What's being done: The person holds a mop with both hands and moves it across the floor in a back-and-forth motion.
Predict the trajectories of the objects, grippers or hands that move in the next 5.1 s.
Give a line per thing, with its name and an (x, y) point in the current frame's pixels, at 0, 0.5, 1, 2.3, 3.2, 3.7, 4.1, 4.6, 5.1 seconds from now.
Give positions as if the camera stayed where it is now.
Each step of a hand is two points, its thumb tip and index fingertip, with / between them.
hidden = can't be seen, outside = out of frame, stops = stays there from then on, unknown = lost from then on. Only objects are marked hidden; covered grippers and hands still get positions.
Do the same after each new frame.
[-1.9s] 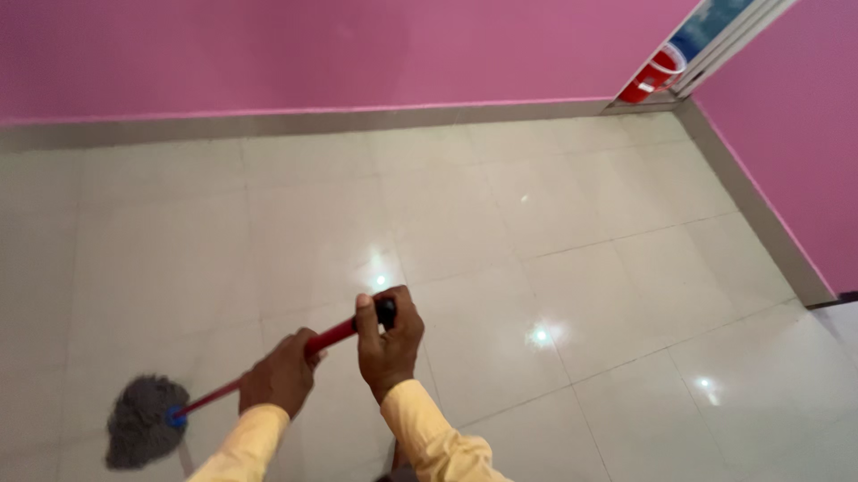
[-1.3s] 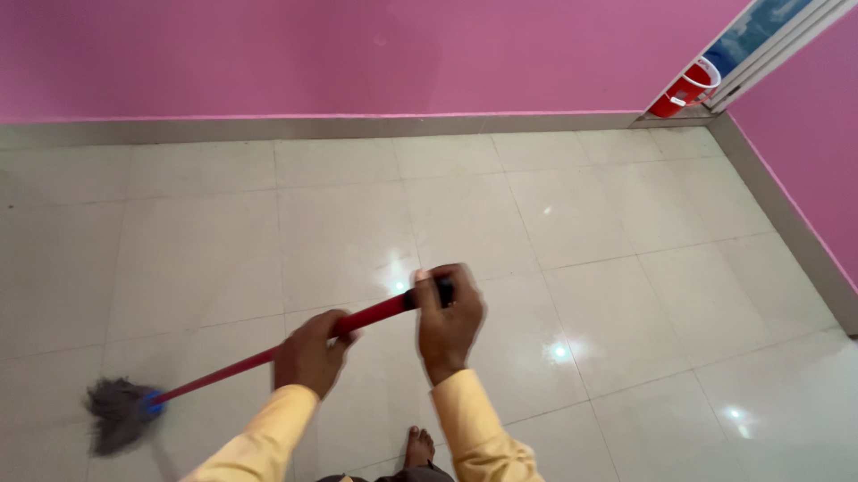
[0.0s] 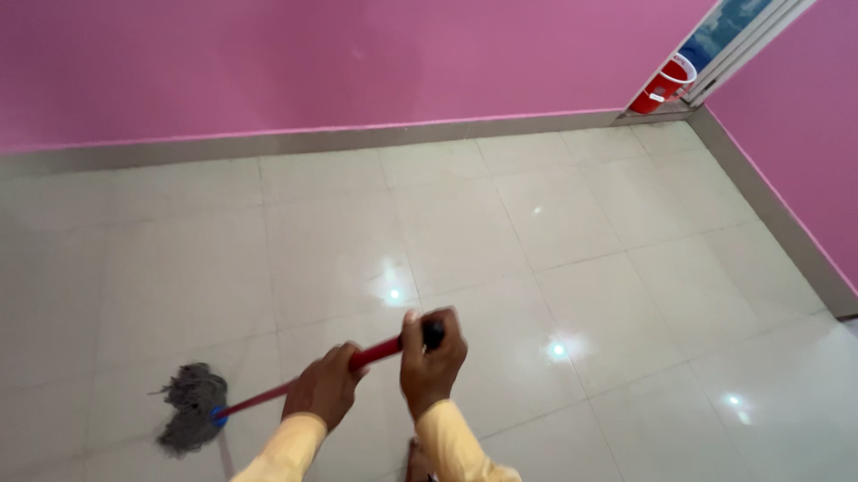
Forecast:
red-handled string mop: (272, 394) (185, 415) (300, 384) outside outside outside outside (216, 414) (323, 334)
left hand: (367, 365)/(358, 365) (277, 397)/(272, 378) (397, 351)/(383, 350) (425, 450)/(409, 445) (449, 423)/(431, 428) outside (359, 444)/(351, 426) (269, 447)/(271, 433) (397, 308)/(390, 308)
right hand: (413, 310)/(421, 329) (318, 372)/(342, 370) (436, 295)/(447, 313) (492, 393)/(495, 417) (501, 367)/(509, 394) outside (425, 404)/(434, 426) (316, 446)/(331, 426) (453, 239)/(458, 267)

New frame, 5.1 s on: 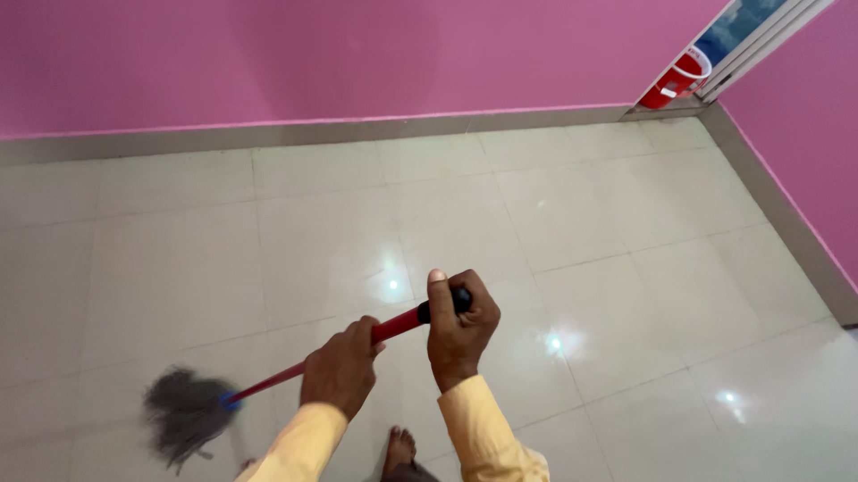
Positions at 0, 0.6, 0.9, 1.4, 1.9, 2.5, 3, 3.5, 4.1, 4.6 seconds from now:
red-handled string mop: (291, 372) (130, 413) (209, 380) (179, 388) (220, 377) (139, 430) (238, 395) outside outside outside
left hand: (377, 337)/(371, 335) (243, 394)/(243, 392) (325, 338)/(318, 338) (265, 385)/(266, 375) (321, 348)/(317, 343) (245, 421)/(243, 417) (327, 379)/(321, 376) outside/(107, 467) outside outside
right hand: (438, 272)/(442, 302) (272, 375)/(296, 384) (384, 274)/(389, 303) (296, 353)/(314, 368) (374, 293)/(384, 317) (271, 407)/(290, 408) (378, 337)/(387, 358) outside outside outside

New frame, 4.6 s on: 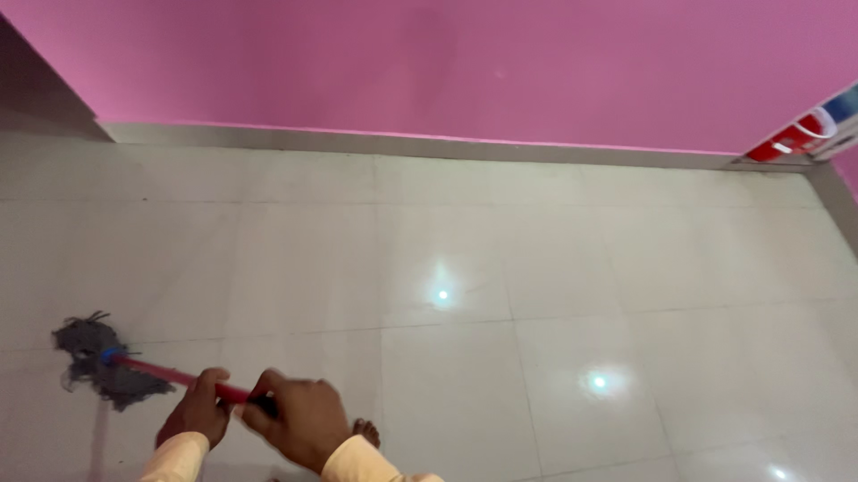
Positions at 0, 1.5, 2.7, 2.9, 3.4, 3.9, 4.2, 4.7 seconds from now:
red-handled string mop: (173, 376) (151, 330) (121, 337) (94, 339) (133, 327) (39, 368) (30, 351) (71, 340)
left hand: (230, 399)/(221, 381) (276, 309)/(266, 310) (210, 346)/(205, 338) (180, 361)/(179, 353) (270, 317)/(257, 318) (148, 366)/(150, 355) (161, 351)/(160, 326) (156, 359)/(161, 339)
right hand: (237, 417)/(257, 404) (307, 239)/(313, 280) (223, 310)/(234, 338) (163, 336)/(181, 352) (320, 257)/(322, 289) (138, 368)/(163, 367) (155, 326)/(177, 323) (159, 349)/(177, 354)

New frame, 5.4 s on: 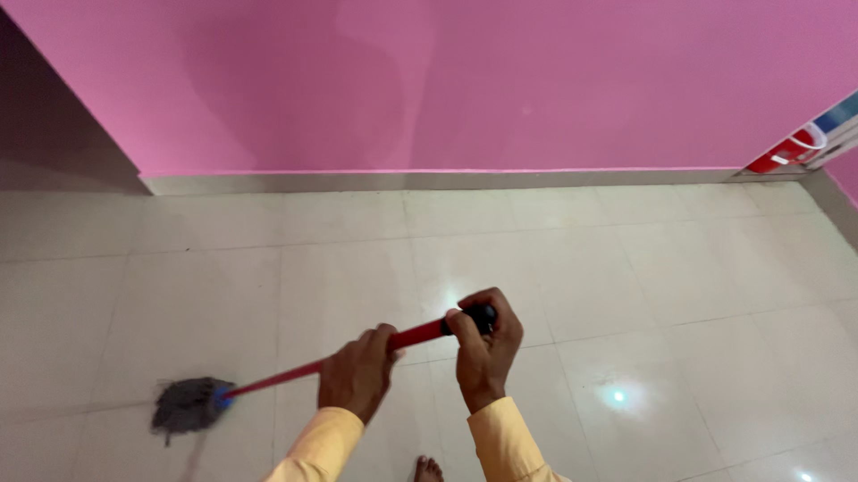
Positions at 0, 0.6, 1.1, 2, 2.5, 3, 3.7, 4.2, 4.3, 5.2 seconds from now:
red-handled string mop: (304, 370) (241, 410) (374, 389) outside outside outside outside outside outside outside
left hand: (398, 350)/(386, 346) (318, 408)/(316, 409) (457, 360)/(439, 361) outside outside outside outside outside outside outside
right hand: (456, 313)/(462, 316) (361, 399)/(374, 404) (515, 302)/(517, 327) (551, 480)/outside outside outside outside outside outside outside

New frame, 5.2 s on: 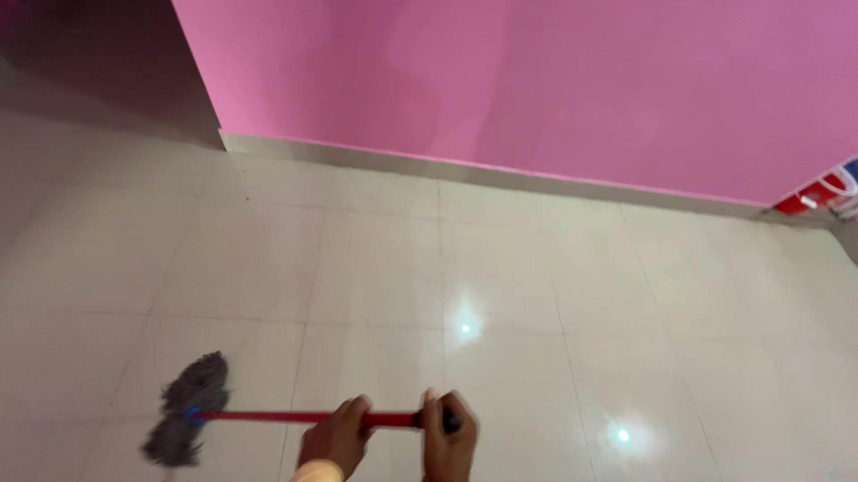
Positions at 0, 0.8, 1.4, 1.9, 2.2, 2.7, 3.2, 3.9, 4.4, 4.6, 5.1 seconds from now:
red-handled string mop: (287, 416) (335, 426) outside outside outside outside outside outside outside outside (6, 425)
left hand: (368, 424)/(362, 415) (424, 430)/(411, 413) (531, 463)/(514, 455) outside outside/(350, 481) outside outside/(293, 480) outside (365, 457)/(358, 446) outside/(295, 480) (152, 436)/(157, 415)
right hand: (429, 393)/(430, 422) (497, 382)/(492, 405) (636, 406)/(633, 442) (472, 447)/outside (422, 465)/outside (489, 441)/(480, 475) outside outside (425, 416)/(438, 447) (355, 460)/outside (159, 436)/(177, 437)

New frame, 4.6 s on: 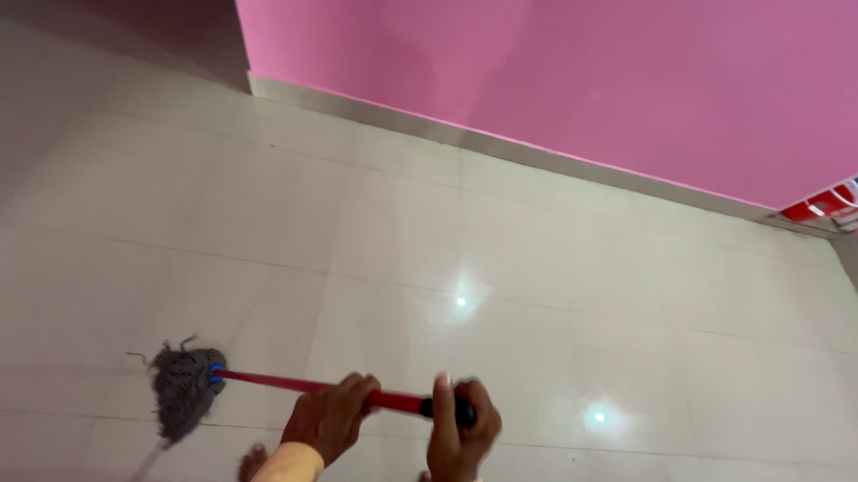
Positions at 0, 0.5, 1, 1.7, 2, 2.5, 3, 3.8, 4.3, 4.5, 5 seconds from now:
red-handled string mop: (299, 386) (124, 314) (193, 280) (254, 215) (183, 185) (221, 184) (155, 197) (200, 186) (209, 170) (242, 180) (166, 204)
left hand: (369, 399)/(365, 393) (239, 343)/(243, 324) (241, 321)/(249, 314) (327, 244)/(328, 241) (248, 228)/(250, 217) (315, 220)/(311, 218) (213, 244)/(219, 241) (268, 228)/(267, 227) (305, 209)/(297, 205) (328, 210)/(315, 210) (238, 249)/(238, 245)
right hand: (441, 373)/(440, 404) (280, 331)/(288, 336) (269, 313)/(277, 328) (389, 190)/(386, 222) (265, 163)/(274, 194) (391, 177)/(385, 206) (234, 221)/(249, 232) (315, 179)/(314, 205) (380, 140)/(375, 173) (391, 136)/(388, 173) (273, 209)/(281, 230)

